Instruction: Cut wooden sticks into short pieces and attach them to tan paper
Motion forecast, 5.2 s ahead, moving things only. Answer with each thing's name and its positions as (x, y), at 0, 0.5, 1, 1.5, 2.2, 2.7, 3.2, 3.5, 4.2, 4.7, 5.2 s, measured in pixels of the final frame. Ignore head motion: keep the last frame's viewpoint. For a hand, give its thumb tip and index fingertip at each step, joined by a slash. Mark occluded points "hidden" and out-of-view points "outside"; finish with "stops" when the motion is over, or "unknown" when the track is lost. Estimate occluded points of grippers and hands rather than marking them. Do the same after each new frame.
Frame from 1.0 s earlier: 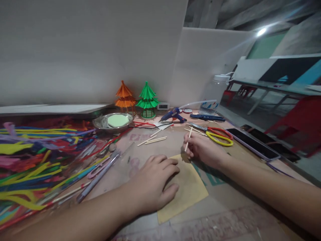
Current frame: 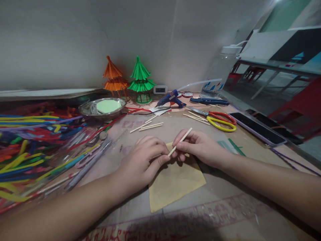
tan paper sheet: (175, 177) (174, 178) (175, 178) (174, 181) (175, 180) (176, 176) (170, 159) (173, 177) (174, 182) (176, 185) (177, 186)
short wooden stick: (180, 142) (178, 141) (179, 145) (181, 149) (182, 149) (190, 132) (192, 138) (188, 136) (186, 143) (186, 138) (182, 141)
left hand: (169, 155)/(169, 163) (169, 155)/(171, 159) (168, 154)/(169, 163) (170, 159)/(170, 161) (168, 154)/(165, 161) (169, 160)/(170, 160) (167, 156)/(165, 147) (168, 158)/(167, 151) (170, 173)/(173, 154) (173, 181)/(180, 163) (174, 181)/(180, 164)
right hand: (173, 145)/(175, 147) (174, 142)/(173, 145) (173, 148)/(174, 152) (173, 156)/(174, 158) (174, 155)/(173, 158) (183, 135)/(185, 137) (185, 139)/(187, 145) (183, 134)/(184, 141) (178, 147)/(181, 151) (180, 140)/(182, 146) (179, 143)/(180, 149)

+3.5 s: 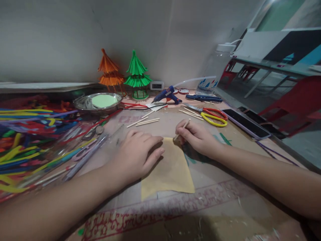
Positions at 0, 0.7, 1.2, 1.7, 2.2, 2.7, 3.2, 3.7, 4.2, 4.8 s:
tan paper sheet: (168, 167) (169, 172) (170, 175) stops
short wooden stick: (182, 130) (180, 136) (181, 131) (177, 134) (179, 138) (180, 136) (176, 134) (175, 141) (178, 136) (177, 136)
left hand: (163, 151)/(162, 145) (165, 164)/(168, 147) (167, 171)/(174, 155) stops
right hand: (177, 128)/(178, 135) (172, 140)/(176, 144) (175, 134)/(177, 139) (174, 137)/(175, 142) (174, 139)/(174, 145) (174, 138)/(174, 145) (173, 138)/(172, 143) stops

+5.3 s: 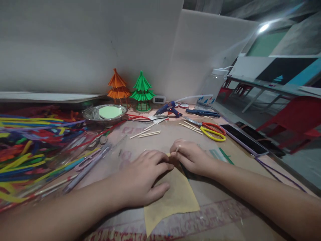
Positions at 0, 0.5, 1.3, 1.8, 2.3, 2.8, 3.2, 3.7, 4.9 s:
short wooden stick: (177, 150) (177, 153) (178, 150) (177, 147) (175, 151) (175, 152) (183, 137) (186, 138) (186, 138)
blue utility knife: (203, 112) (203, 112) (203, 112) (203, 112) (203, 112) (203, 112) (203, 112) (203, 112) (197, 128)
left hand: (168, 188)/(175, 170) (168, 187)/(175, 171) (167, 187)/(174, 171) (168, 187)/(174, 170) (167, 187)/(174, 171) (167, 187)/(174, 171) (168, 185)/(175, 170) (165, 183)/(174, 171) (162, 180)/(174, 171)
right hand: (171, 155)/(174, 162) (171, 155)/(173, 162) (171, 154)/(174, 161) (171, 152)/(174, 160) (171, 155)/(172, 162) (170, 156)/(173, 164) (181, 131)/(181, 142) (196, 121)/(196, 122) (201, 134)/(200, 127)

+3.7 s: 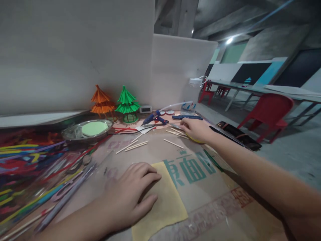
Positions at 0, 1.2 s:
blue utility knife: (187, 117) (183, 132)
right hand: (180, 126)/(181, 127) (187, 138)/(185, 131)

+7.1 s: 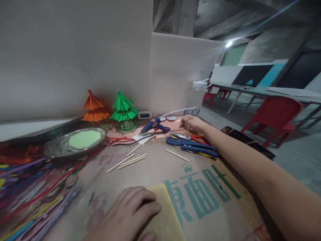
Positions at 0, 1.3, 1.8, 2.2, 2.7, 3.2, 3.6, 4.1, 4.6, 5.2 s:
short wooden stick: (177, 155) (173, 155) (161, 174) (151, 191) (147, 198) (156, 204) (154, 202) (153, 213) (154, 211) (153, 214)
left hand: (149, 230)/(161, 210) (151, 234)/(160, 214) (153, 232)/(162, 213) (148, 204)/(153, 204) (149, 205)/(151, 211) (149, 215)/(152, 198) (149, 215)/(151, 201) (150, 215)/(151, 204) stops
right hand: (179, 120)/(178, 119) (177, 159)/(181, 161) (160, 161)/(165, 168) (157, 177)/(158, 181) (152, 187)/(156, 186) (154, 200)/(157, 208) (152, 201)/(155, 209) (151, 209)/(156, 218) (150, 211)/(158, 221) (150, 212)/(155, 220)

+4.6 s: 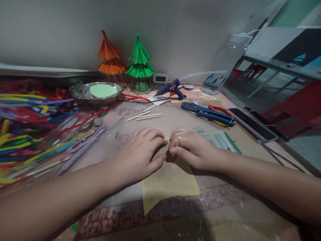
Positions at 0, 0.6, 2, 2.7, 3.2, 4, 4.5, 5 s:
short wooden stick: (177, 143) (177, 145) (177, 142) (177, 145) (178, 136) (197, 103) hidden hidden
blue utility knife: (208, 113) (208, 113) (208, 113) (208, 113) (208, 113) (208, 113) (201, 109) hidden
right hand: (169, 148)/(172, 157) (168, 148)/(171, 156) (168, 150)/(171, 159) (169, 150)/(172, 160) (172, 133)/(174, 144) (191, 108)/(189, 112) (200, 116)/(200, 111) unknown

